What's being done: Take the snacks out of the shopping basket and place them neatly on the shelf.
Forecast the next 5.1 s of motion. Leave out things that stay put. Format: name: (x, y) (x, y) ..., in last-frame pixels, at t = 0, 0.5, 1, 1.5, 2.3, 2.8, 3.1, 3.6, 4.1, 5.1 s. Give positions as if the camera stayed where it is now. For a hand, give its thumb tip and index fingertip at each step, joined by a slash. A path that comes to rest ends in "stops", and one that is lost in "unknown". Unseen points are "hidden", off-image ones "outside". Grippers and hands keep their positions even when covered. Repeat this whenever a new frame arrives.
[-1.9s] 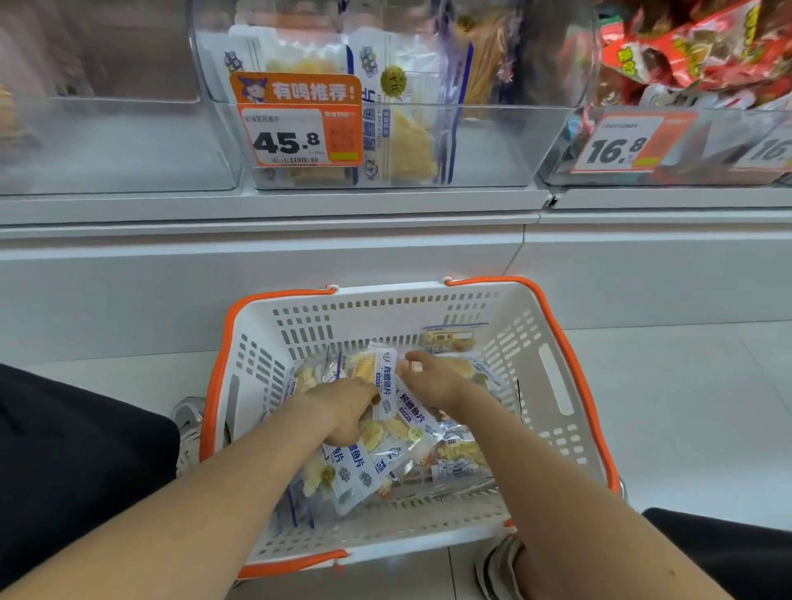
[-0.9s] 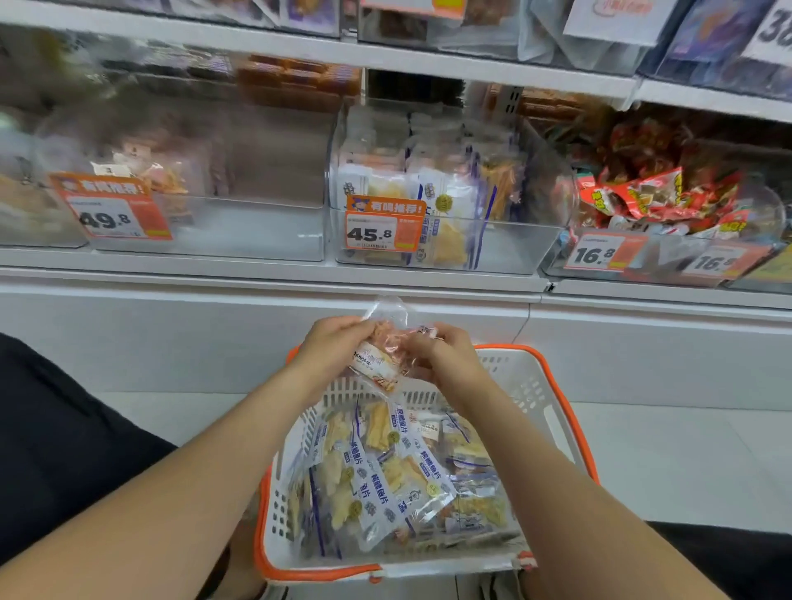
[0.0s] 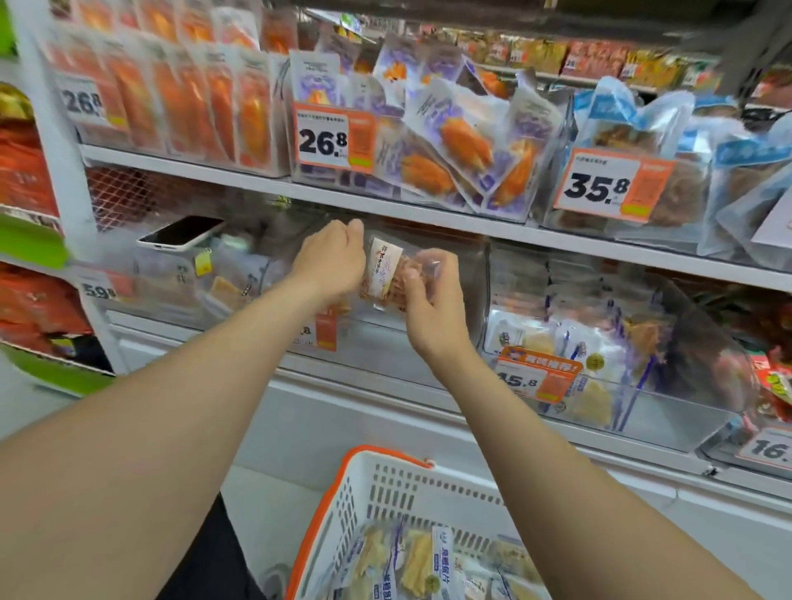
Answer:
clear packet of pink-orange snack: (394, 275) (331, 285) (344, 290) (318, 295) stops
white and blue fish fillet packet: (424, 560) (424, 560) (424, 560) (424, 560) (413, 551) (496, 482) (571, 417) (636, 334) (622, 342) (632, 343)
left hand: (352, 227)/(350, 252) (290, 288)/(296, 280) (314, 291)/(315, 278) (423, 417)/(410, 415) (442, 481)/(452, 492) (518, 484)/(516, 466) (611, 426)/(609, 414) (599, 407)/(616, 367) (609, 390)/(597, 368) (627, 390)/(636, 375)
right hand: (410, 271)/(413, 262) (331, 310)/(345, 308) (340, 298)/(356, 298) (439, 433)/(432, 435) (455, 577)/(449, 551) (574, 462)/(578, 444) (643, 422)/(653, 423) (701, 342)/(697, 326) (666, 346)/(639, 310) (666, 346)/(660, 338)

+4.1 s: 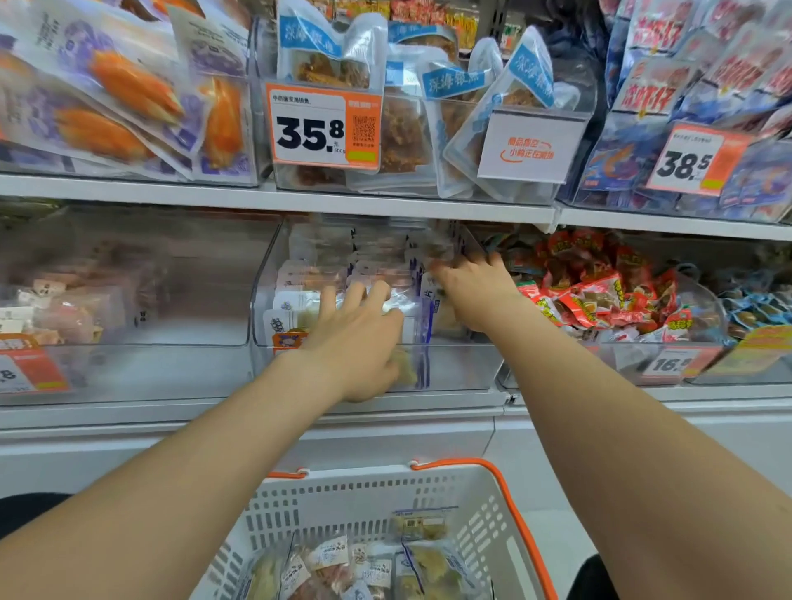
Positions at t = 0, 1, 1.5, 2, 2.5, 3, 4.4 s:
white and blue fish fillet packet: outside outside outside outside outside (400, 452) (443, 289)
left hand: (396, 355)/(387, 334) (399, 353)/(404, 336) (362, 518)/(348, 521) outside (372, 586)/(372, 594) (356, 449)/(364, 461) (414, 358)/(415, 349)
right hand: (460, 295)/(436, 264) (456, 295)/(453, 288) (410, 462)/(411, 463) (395, 549)/(385, 552) (434, 544)/(421, 544) (417, 468)/(433, 464) (451, 307)/(442, 298)

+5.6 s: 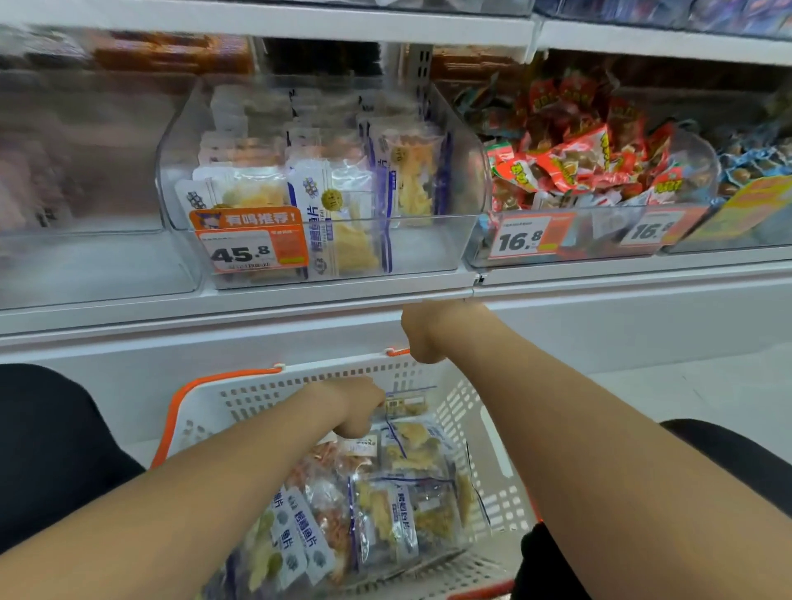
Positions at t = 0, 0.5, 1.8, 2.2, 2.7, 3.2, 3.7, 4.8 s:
white and blue fish fillet packet: (403, 405) (396, 409) (405, 278) (406, 264) (412, 232) (422, 146) (405, 174) (415, 188)
left hand: (354, 416)/(368, 410) (358, 437)/(370, 432) (411, 278)/(390, 260) (372, 271)/(395, 258) (381, 219)/(402, 162) (347, 236)/(366, 211) (319, 242)/(366, 218) (401, 381)/(408, 376)
right hand: (426, 341)/(428, 343) (426, 336)/(427, 339) (413, 259)/(407, 268) (466, 175)/(451, 219) (437, 199)/(435, 205) (460, 141)/(450, 119) (428, 147)/(420, 138) (414, 290)/(412, 288)

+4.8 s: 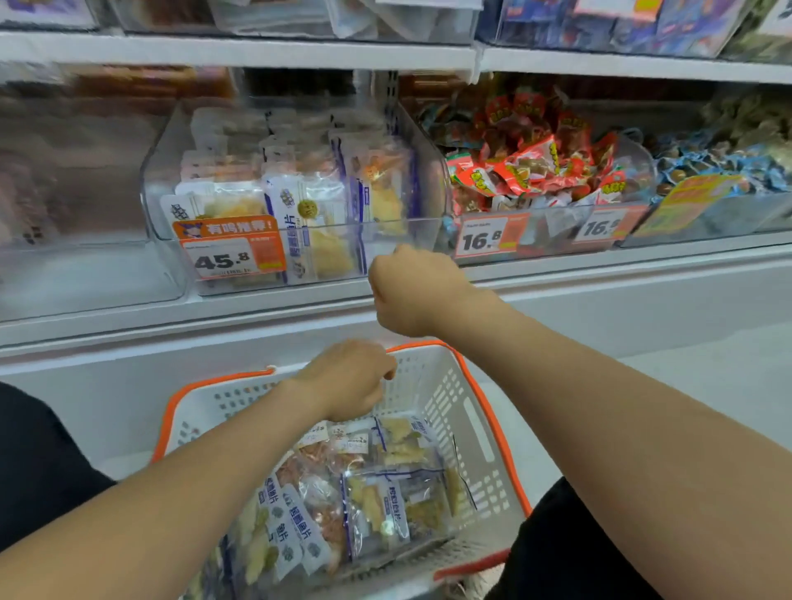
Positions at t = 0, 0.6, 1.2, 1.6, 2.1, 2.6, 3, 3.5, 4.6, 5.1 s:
white and blue fish fillet packet: (403, 440) (410, 449) (404, 395) (398, 300) (386, 125) (377, 190) (375, 197) (370, 189) (377, 193) (377, 193)
left hand: (379, 378)/(387, 373) (363, 465)/(404, 441) (382, 360)/(377, 348) (412, 334)/(387, 315) (335, 233)/(348, 218) (347, 208)/(330, 182) (326, 229)/(324, 173) (316, 236)/(316, 165) (371, 460)/(361, 465) (397, 478)/(410, 445)
right hand: (385, 290)/(383, 288) (428, 353)/(421, 356) (417, 342)/(432, 355) (408, 305)/(398, 314) (428, 141)/(429, 128) (404, 174)/(371, 147) (390, 198)/(374, 150) (389, 192)/(376, 186) (434, 401)/(423, 394) (445, 385)/(436, 390)

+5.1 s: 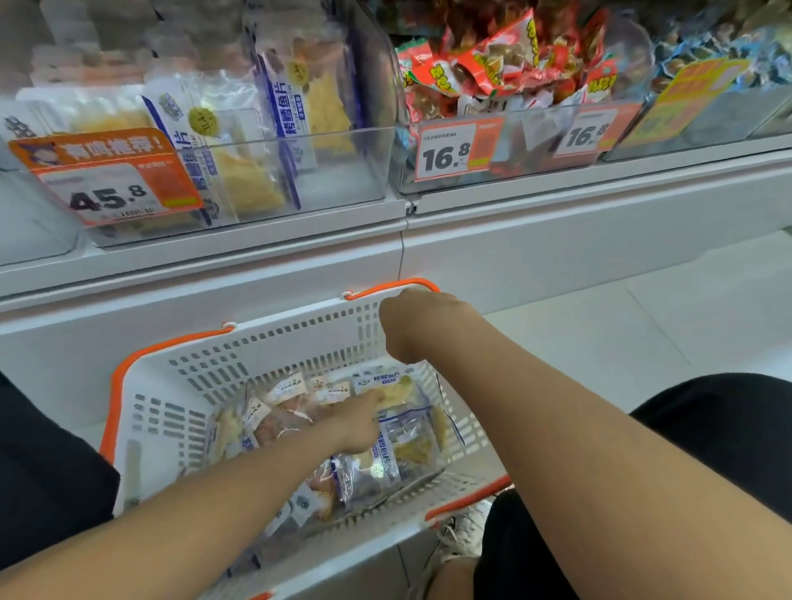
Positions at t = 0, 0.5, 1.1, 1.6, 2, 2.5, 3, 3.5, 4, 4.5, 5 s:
white and blue fish fillet packet: (387, 390) (389, 371) (339, 331) (320, 263) (321, 269) (374, 237) (329, 170) (301, 76) (305, 101) (306, 106) (308, 93)
left hand: (371, 424)/(383, 390) (351, 364)/(363, 355) (336, 285)/(325, 279) (296, 251)/(306, 232) (287, 246)/(313, 240) (318, 212)/(341, 198) (287, 174)/(268, 155) (268, 138)/(240, 92) (269, 113)/(242, 119) (251, 134)/(217, 73) (245, 95)/(221, 67)
right hand: (411, 329)/(401, 334) (412, 319)/(407, 321) (354, 292)/(344, 290) (383, 227)/(378, 251) (356, 228)/(351, 247) (368, 245)/(356, 235) (319, 161)/(325, 117) (320, 42)/(315, 17) (337, 92)/(297, 30) (334, 91)/(307, 22) (306, 124)/(304, 133)

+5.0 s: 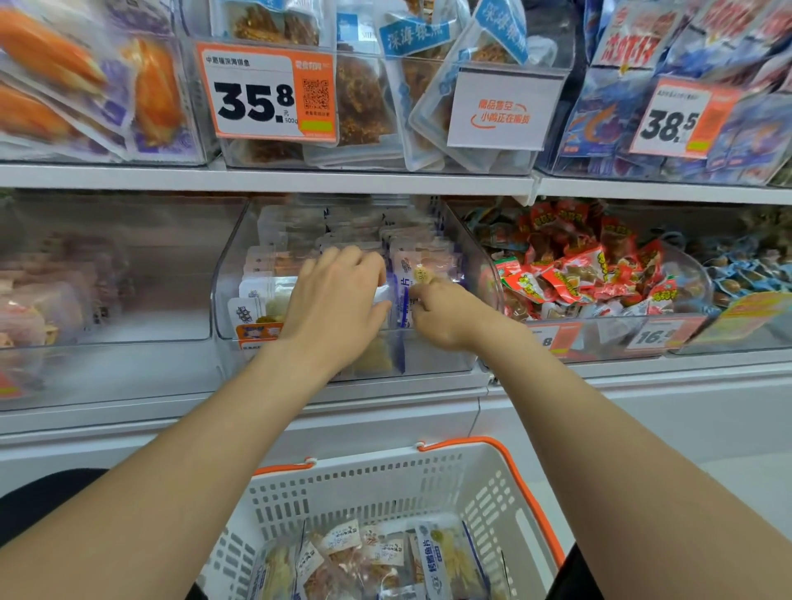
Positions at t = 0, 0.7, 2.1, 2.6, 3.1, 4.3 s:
white and blue fish fillet packet: (423, 287) (429, 305) (429, 305) (429, 305) (429, 305) hidden
white and blue fish fillet packet: hidden hidden (398, 505) (397, 404) (388, 427) (424, 288)
left hand: (390, 299)/(378, 281) (392, 529)/(386, 516) (379, 446)/(387, 458) (374, 365)/(380, 380) (402, 378)/(396, 389) (368, 348)/(404, 319)
right hand: (421, 312)/(415, 314) (463, 512)/(462, 508) (417, 478)/(421, 490) (427, 413)/(418, 402) (392, 414)/(398, 416) (452, 292)/(445, 271)

